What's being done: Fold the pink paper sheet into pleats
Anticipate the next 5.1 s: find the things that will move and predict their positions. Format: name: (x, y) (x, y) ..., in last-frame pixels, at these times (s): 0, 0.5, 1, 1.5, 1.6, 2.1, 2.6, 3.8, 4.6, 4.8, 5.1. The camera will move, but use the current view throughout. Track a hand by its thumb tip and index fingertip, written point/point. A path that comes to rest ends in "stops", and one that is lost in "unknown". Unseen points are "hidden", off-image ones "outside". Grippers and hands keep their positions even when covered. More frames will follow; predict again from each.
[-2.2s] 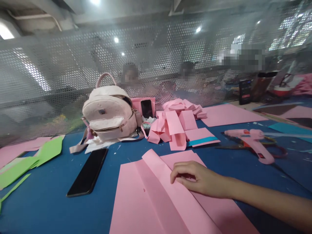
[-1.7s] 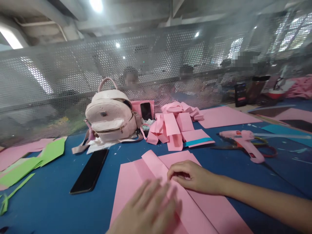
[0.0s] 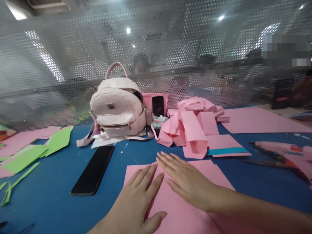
folded pink paper sheet: (178, 211) (178, 210) (179, 210) (179, 210) (180, 210) (180, 212) (185, 213) outside outside outside outside
right hand: (164, 178)/(154, 160) (164, 178)/(155, 159) (164, 177)/(156, 159) (164, 177)/(155, 159) (164, 177)/(156, 159) (166, 177)/(156, 159) (169, 178)/(157, 159) outside outside outside outside

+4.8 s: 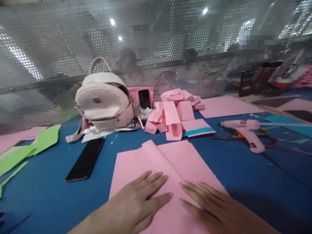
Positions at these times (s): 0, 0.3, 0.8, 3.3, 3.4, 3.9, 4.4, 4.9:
left hand: (149, 206)/(173, 195) (158, 229)/(180, 208) (159, 226)/(179, 207) (151, 197)/(166, 178) (154, 206)/(170, 186) outside/(180, 201) outside/(179, 205) (161, 230)/(178, 203)

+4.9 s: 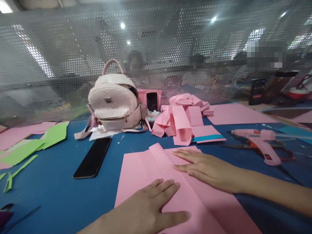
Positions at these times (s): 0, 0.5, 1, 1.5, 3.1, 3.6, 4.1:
folded pink paper sheet: (180, 194) (179, 195) (180, 200) (178, 198) (178, 193) (179, 196) (192, 209)
left hand: outside/(192, 212) outside/(190, 213) outside/(191, 217) outside/(191, 217) (188, 232)/(199, 218) unknown
right hand: (187, 173)/(173, 167) (170, 157)/(161, 151) (163, 152)/(156, 146) (160, 163)/(150, 152) (164, 162)/(153, 150) (165, 163)/(153, 151) (168, 166)/(155, 152)

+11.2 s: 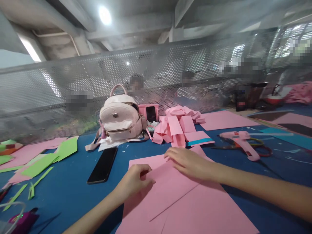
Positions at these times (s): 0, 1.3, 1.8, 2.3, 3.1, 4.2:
folded pink paper sheet: (172, 185) (169, 176) (167, 174) (169, 181) (170, 179) (168, 172)
right hand: (173, 162)/(165, 161) (180, 195)/(169, 160) (177, 202)/(160, 169) (180, 190)/(174, 158) (175, 171)/(169, 163) (173, 154)/(184, 160)

